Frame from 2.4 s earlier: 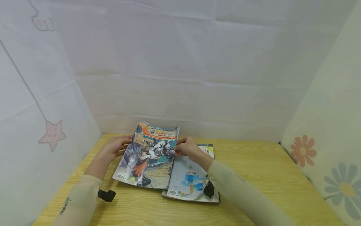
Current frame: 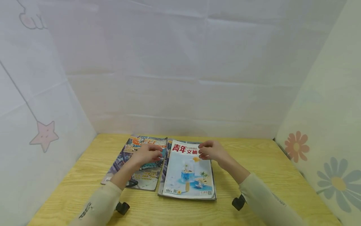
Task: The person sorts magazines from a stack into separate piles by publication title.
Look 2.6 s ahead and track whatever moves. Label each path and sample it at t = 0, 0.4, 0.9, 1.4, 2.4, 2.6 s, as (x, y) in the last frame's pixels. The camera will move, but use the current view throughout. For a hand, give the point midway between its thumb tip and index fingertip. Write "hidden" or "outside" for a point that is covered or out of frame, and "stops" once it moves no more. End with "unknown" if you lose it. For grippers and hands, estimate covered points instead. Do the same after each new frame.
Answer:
white magazine with beach cover and red title: (190, 169) (190, 169) (189, 168) (190, 166) (208, 157) (215, 156)

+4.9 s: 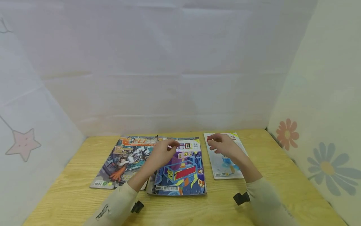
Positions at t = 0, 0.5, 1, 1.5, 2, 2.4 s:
purple illustrated magazine: (181, 166) (181, 166) (180, 166) (182, 165) (182, 162) (183, 157)
left hand: (174, 147) (158, 149) (157, 153) (161, 152) (160, 151) (160, 146)
right hand: (204, 140) (196, 150) (196, 154) (195, 158) (196, 156) (199, 150)

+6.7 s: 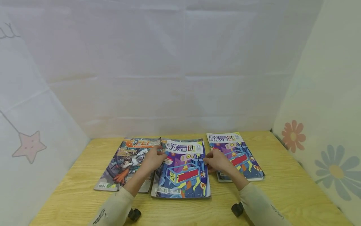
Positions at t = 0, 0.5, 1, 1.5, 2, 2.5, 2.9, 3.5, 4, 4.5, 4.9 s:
purple illustrated magazine: (183, 168) (186, 168) (186, 169) (187, 168) (195, 164) (210, 158) (225, 156) (234, 154) stops
left hand: (159, 151) (165, 150) (165, 151) (164, 151) (170, 147) (187, 144) (199, 143) (208, 143) (202, 135) (188, 135) (171, 141)
right hand: (200, 159) (199, 161) (201, 162) (202, 158) (210, 150) (222, 144) (234, 140) (244, 139) (245, 136) (226, 137) (213, 145)

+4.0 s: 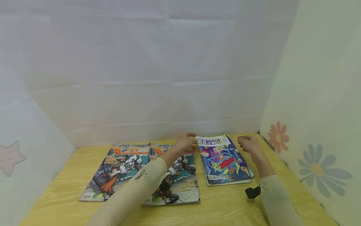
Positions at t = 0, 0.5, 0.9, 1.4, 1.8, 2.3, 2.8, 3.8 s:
magazine with anime cover and orange title: (173, 172) (173, 172) (173, 172) (173, 172) (173, 172) (169, 172) (168, 172) (139, 161)
left hand: (192, 139) (177, 139) (159, 145) (143, 156) (141, 165) (143, 167) (143, 167) (116, 151)
right hand: (233, 138) (214, 140) (202, 148) (193, 156) (190, 163) (189, 163) (189, 162) (166, 149)

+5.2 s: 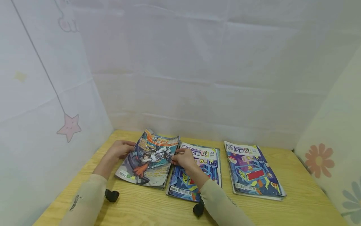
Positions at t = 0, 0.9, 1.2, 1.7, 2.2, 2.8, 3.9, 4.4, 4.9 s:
purple illustrated magazine: (195, 172) (195, 172) (195, 172) (195, 172) (195, 172) (199, 171) (200, 161) (211, 152) (239, 157)
left hand: (130, 147) (138, 140) (148, 143) (163, 154) (170, 163) (174, 163) (174, 153) (185, 148) (213, 154)
right hand: (169, 154) (177, 154) (186, 154) (206, 159) (214, 168) (215, 171) (216, 157) (229, 148) (254, 146)

